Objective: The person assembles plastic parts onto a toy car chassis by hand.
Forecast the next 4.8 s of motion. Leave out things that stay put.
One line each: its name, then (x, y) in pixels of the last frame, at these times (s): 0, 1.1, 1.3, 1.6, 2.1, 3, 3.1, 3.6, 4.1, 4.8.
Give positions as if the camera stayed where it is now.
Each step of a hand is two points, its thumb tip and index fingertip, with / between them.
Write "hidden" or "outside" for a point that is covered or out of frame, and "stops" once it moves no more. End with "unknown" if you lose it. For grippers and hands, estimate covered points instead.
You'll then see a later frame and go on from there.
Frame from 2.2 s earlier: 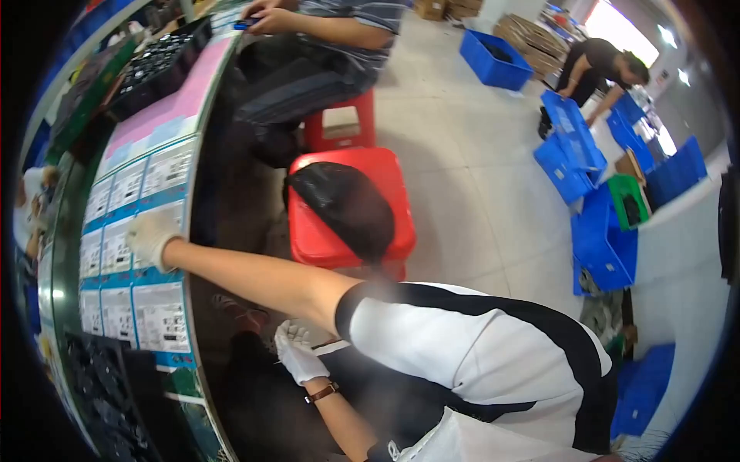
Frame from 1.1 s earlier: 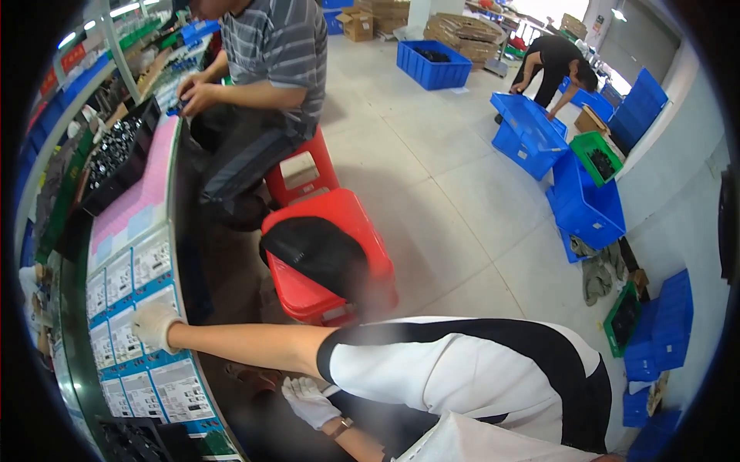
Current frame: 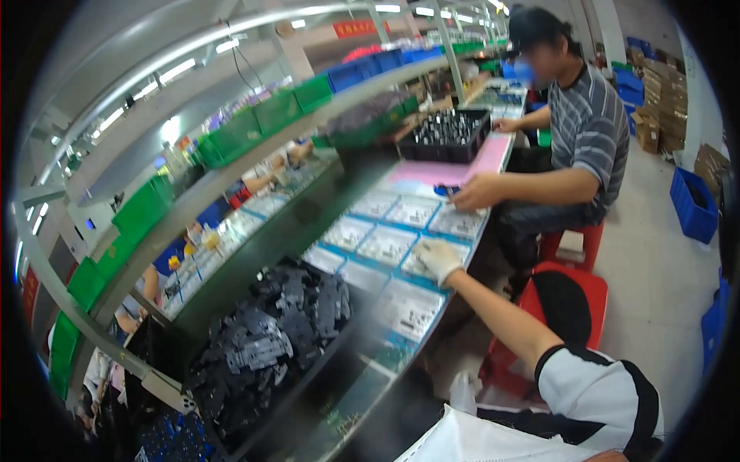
blue toy car body: (446, 191) (436, 215) (432, 216) (444, 219) (404, 363) (338, 422) (338, 423) (337, 420) (340, 415) (335, 413)
black plastic base plate: hidden hidden hidden hidden hidden hidden hidden (295, 324) (267, 321) (323, 421)
left hand: (469, 376)/(471, 372) (456, 375)/(463, 372) (456, 374)/(463, 373) (457, 370)/(463, 366) (386, 393)/(381, 377) (305, 456)/(307, 425) (305, 457)/(307, 425) (303, 451)/(307, 421) (304, 450)/(311, 415) (312, 442)/(319, 410)
right hand: (416, 251)/(419, 258) (444, 235)/(448, 200) (442, 233)/(449, 194) (454, 233)/(457, 201) (428, 389)/(394, 335) (271, 342)/(263, 331) (266, 330)/(256, 328) (293, 309)/(283, 319) (281, 337)/(273, 310) (347, 432)/(322, 419)

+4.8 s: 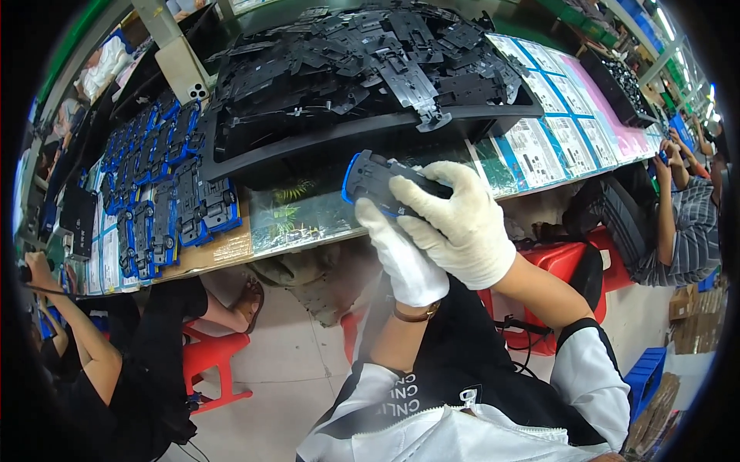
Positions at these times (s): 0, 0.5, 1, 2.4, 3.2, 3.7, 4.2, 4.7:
blue toy car body: (393, 188) (391, 193) (404, 201) (427, 207) (418, 211) (404, 207) (109, 265) hidden
black plastic base plate: (395, 186) (393, 193) (406, 201) (426, 209) (418, 212) (402, 209) (108, 264) hidden
left hand: (353, 207)/(388, 169) (362, 190)/(374, 168) (383, 199)/(379, 172) (437, 192)/(412, 171) (431, 193)/(412, 173) (398, 217)/(372, 192) (100, 273)/(94, 266) (169, 226)/(155, 208)
right hand: (411, 221)/(401, 183) (448, 195)/(434, 181) (446, 213)/(438, 181) (459, 217)/(454, 186) (465, 217)/(455, 196) (450, 231)/(449, 193) (448, 186)/(447, 172) (445, 202)/(445, 191)

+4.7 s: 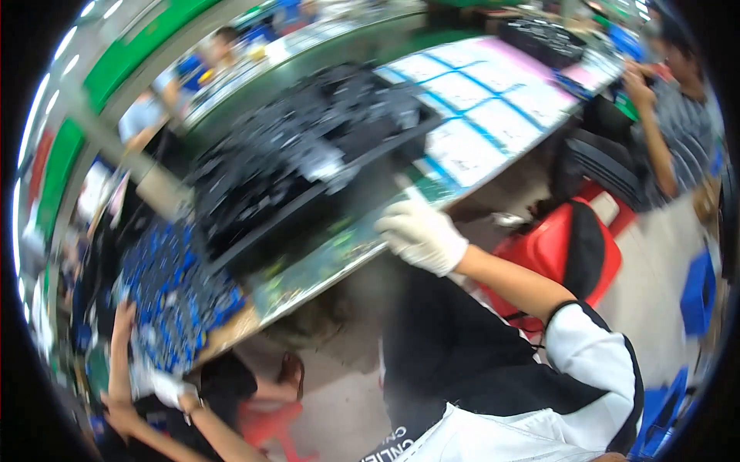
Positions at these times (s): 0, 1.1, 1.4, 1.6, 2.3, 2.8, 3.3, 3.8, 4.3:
left hand: (191, 329)/(175, 317) (402, 248)/(375, 229) (400, 243)/(379, 219) (466, 236)/(439, 190) (478, 244)/(470, 215) (457, 238)/(444, 209) (477, 253)/(469, 228) (480, 265)/(469, 240) (413, 214)/(436, 200)
right hand: (388, 237)/(381, 229) (565, 110)/(574, 99) (530, 123)/(539, 102) (552, 136)/(540, 117) (457, 309)/(463, 290) (462, 337)/(470, 313) (462, 288)/(467, 284) (451, 321)/(444, 310) (490, 318)/(488, 309)

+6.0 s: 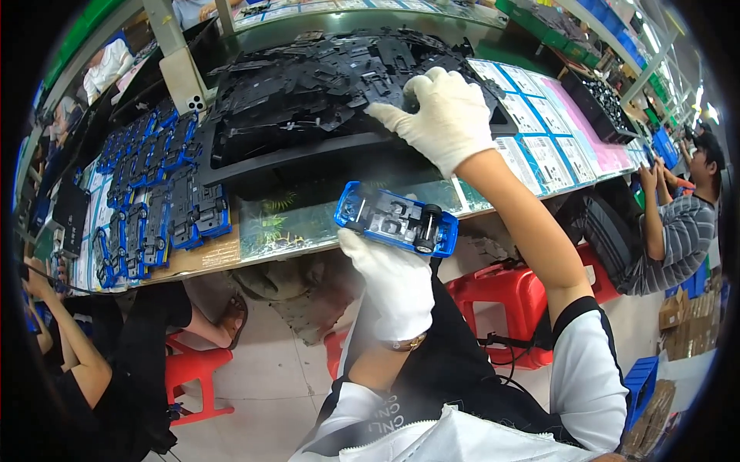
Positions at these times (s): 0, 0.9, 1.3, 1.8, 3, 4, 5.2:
blue toy car body: (395, 219) (384, 218) (431, 221) (432, 224) (417, 226) (418, 234) (416, 234)
black plastic base plate: hidden (514, 170) (516, 166) (526, 171) (419, 228) (418, 235) (413, 236)
left hand: (337, 234)/(372, 196) (331, 228)/(360, 198) (372, 224)/(403, 202) (376, 224)/(419, 202) (393, 216)/(400, 200) (414, 220)/(405, 206) (430, 221)/(413, 205)
right hand: (384, 110)/(414, 92) (526, 168)/(517, 164) (509, 178)/(525, 164) (530, 210)/(533, 180) (465, 247)/(468, 214) (455, 248)/(449, 225) (448, 255)/(454, 217)

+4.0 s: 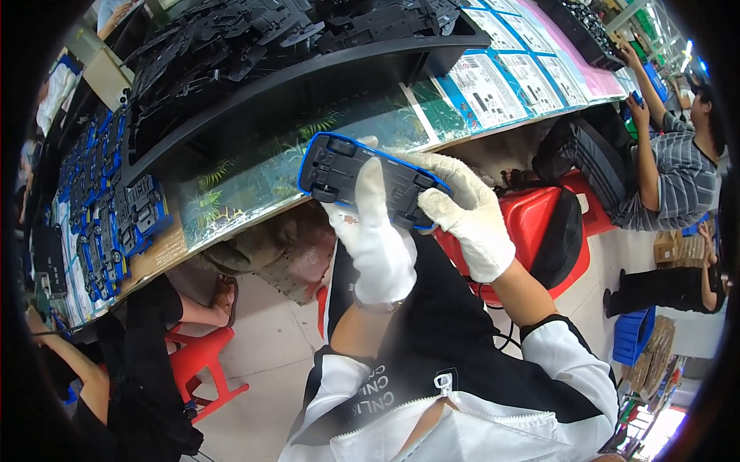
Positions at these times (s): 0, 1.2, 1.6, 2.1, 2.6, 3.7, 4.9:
blue toy car body: (375, 181) (367, 184) (377, 180) (387, 186) (392, 178) (386, 183) (394, 169)
black plastic base plate: (375, 182) (367, 186) (377, 181) (387, 188) (391, 179) (386, 184) (394, 171)
left hand: (363, 166)/(354, 148) (383, 164)/(362, 146) (393, 166)/(373, 147) (413, 172)/(377, 152) (403, 170)/(378, 149) (396, 173)/(375, 154) (348, 193)/(388, 146)
right hand: (423, 194)/(414, 164) (415, 203)/(420, 153) (434, 182)/(424, 164) (447, 178)/(435, 160) (442, 183)/(433, 156) (419, 221)/(447, 166) (407, 212)/(407, 170)

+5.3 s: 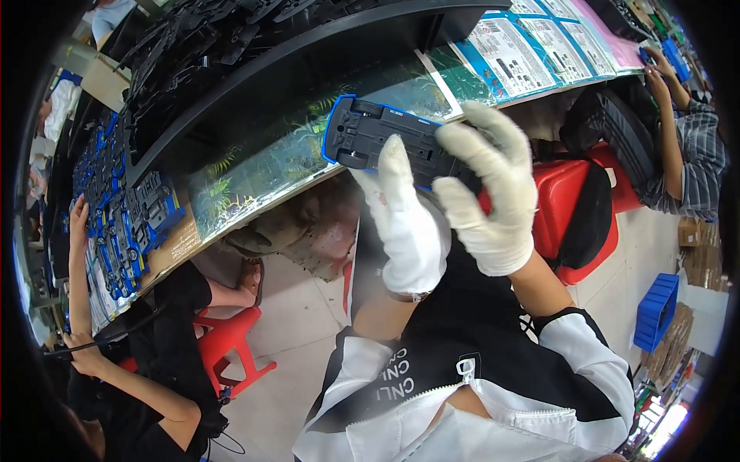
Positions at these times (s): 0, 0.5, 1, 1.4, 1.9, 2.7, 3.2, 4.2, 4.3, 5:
blue toy car body: (400, 146) (402, 157) (391, 154) (387, 155) (312, 216) hidden hidden hidden hidden hidden
black plastic base plate: (402, 147) (403, 158) (391, 156) (387, 156) (311, 219) hidden hidden hidden hidden hidden
blue toy car body: hidden hidden hidden hidden hidden (602, 16) (602, 16) (588, 23) (581, 31) (381, 124)
left hand: (390, 147)/(374, 119) (393, 145)/(373, 124) (380, 140)/(366, 121) (383, 140)/(362, 126) (300, 229)/(282, 203) (102, 263)/(98, 257) (375, 219)/(390, 206) (498, 81)/(495, 64) (467, 81)/(482, 62) (318, 153)/(359, 103)
right hand: (435, 185)/(449, 138) (448, 169)/(439, 130) (473, 150)/(443, 132) (457, 157)/(438, 133) (456, 180)/(433, 144) (506, 146)/(500, 138) (548, 60)/(555, 47) (579, 47)/(600, 22) (573, 72)/(584, 18) outside

